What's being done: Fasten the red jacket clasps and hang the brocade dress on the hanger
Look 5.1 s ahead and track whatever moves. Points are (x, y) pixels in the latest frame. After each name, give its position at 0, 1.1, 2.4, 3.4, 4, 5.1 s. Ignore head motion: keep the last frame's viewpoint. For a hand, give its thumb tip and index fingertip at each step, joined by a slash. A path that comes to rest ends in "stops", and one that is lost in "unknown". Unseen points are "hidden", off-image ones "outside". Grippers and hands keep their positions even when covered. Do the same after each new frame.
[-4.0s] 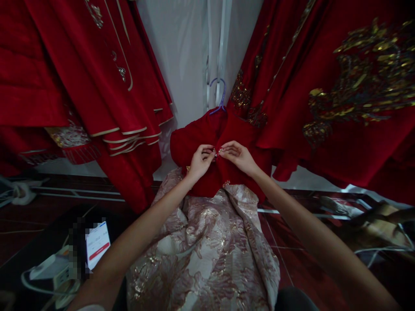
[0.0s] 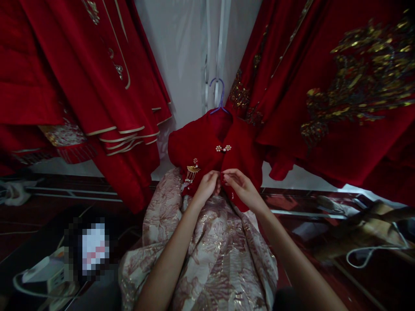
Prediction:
left hand: (219, 172)/(221, 176) (200, 168)/(195, 164) (192, 185)/(191, 180) (197, 192)/(200, 189) (195, 194)/(200, 190) (198, 193)/(197, 187)
right hand: (226, 177)/(223, 174) (207, 166)/(210, 160) (231, 184)/(228, 183) (216, 190)/(219, 187) (218, 192)/(222, 191) (206, 185)/(207, 181)

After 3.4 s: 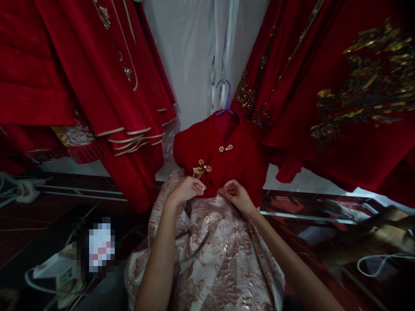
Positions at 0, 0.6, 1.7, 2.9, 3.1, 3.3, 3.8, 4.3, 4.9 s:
left hand: (202, 194)/(206, 190) (200, 195)/(206, 191) (204, 195)/(203, 189) (210, 191)/(208, 189) (212, 189)/(209, 184) (204, 169)/(206, 169) (201, 166)/(205, 166) (207, 163)/(212, 164) (230, 152)/(227, 150)
right hand: (222, 191)/(225, 188) (224, 194)/(228, 193) (212, 187)/(213, 183) (210, 192)/(215, 189) (214, 192)/(218, 191) (223, 199)/(225, 196) (223, 203)/(225, 200) (227, 205)/(229, 201) (241, 205)/(241, 202)

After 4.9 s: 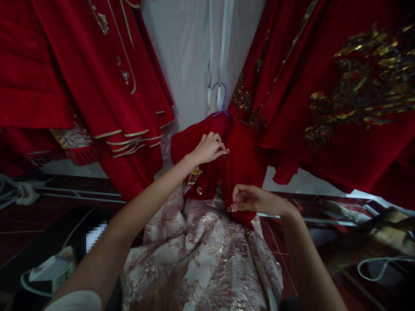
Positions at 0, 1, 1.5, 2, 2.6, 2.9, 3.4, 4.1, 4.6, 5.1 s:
red jacket with flower clasps: (220, 164) (220, 163) (217, 165) (216, 137) (216, 140) (220, 144) (171, 177) stops
pink brocade dress: (207, 251) (207, 251) (207, 251) (207, 251) (207, 251) (208, 231) (209, 231) (209, 238) (210, 235) (210, 235)
left hand: (226, 154)/(224, 152) (222, 153)/(222, 153) (202, 151)/(200, 152) (193, 139)/(190, 138) (184, 144)/(187, 142) (187, 133)/(189, 139) (186, 134)/(187, 136) (187, 151)/(187, 155) (224, 163)/(224, 165) (225, 162)/(226, 164)
right hand: (235, 207)/(236, 203) (227, 207)/(228, 202) (212, 140)/(220, 136) (243, 127)/(251, 128) (254, 127)/(260, 135) (260, 133)/(262, 142) (269, 132)/(267, 131) (278, 158)/(275, 156) (290, 141)/(290, 142) (279, 133)/(278, 133)

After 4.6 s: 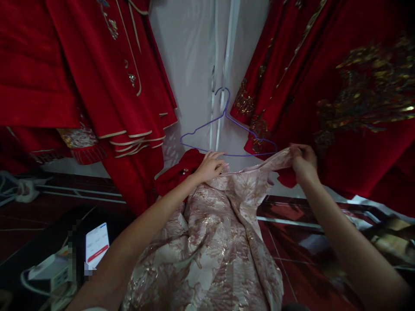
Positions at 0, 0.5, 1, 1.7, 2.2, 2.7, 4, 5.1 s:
red jacket with flower clasps: (179, 175) (179, 175) (179, 175) (179, 175) (179, 175) (179, 175) (179, 180) (194, 152)
left hand: (226, 166)/(226, 168) (227, 165)/(229, 166) (216, 148)/(219, 152) (178, 148)/(181, 150) (181, 142)/(183, 145) (189, 136)/(190, 135) (185, 155)/(185, 157) (199, 119)/(200, 126)
right hand: (292, 146)/(292, 146) (281, 137)/(280, 137) (256, 133)/(258, 128) (262, 128)/(264, 132) (262, 128)/(264, 132) (253, 129)/(253, 132) (253, 128)/(252, 133) (223, 151)/(224, 153)

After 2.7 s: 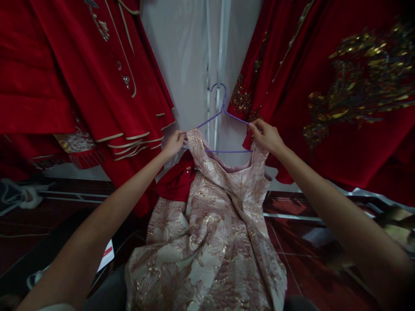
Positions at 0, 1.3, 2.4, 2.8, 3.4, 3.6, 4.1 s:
red jacket with flower clasps: (176, 181) (176, 180) (189, 153) (195, 149) (199, 154) (200, 157) (197, 160)
left hand: (186, 135)/(187, 135) (183, 155)/(184, 157) (195, 118)/(196, 126) (195, 122)/(196, 130) (200, 126)/(200, 133) stops
right hand: (249, 125)/(250, 129) (250, 125)/(250, 130) (220, 149)/(222, 152) (228, 136)/(229, 133) (287, 136)/(291, 124) (284, 138)/(285, 131) (255, 129)/(258, 136)

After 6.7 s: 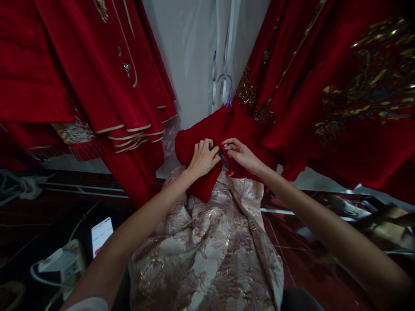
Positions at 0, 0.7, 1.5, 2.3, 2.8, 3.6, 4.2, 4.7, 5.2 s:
left hand: (218, 154)/(218, 151) (222, 153)/(218, 146) (227, 153)/(228, 151) (224, 153)/(225, 153) (225, 151)/(225, 152) (213, 152)/(219, 157) (272, 185)/(271, 161) (260, 238)/(266, 230) (206, 170)/(201, 161)
right hand: (228, 154)/(224, 145) (227, 157)/(229, 145) (232, 149)/(229, 142) (229, 152)/(227, 143) (230, 151)/(227, 144) (233, 178)/(229, 161) (274, 146)/(267, 135) (256, 139)/(253, 134) (214, 173)/(218, 161)

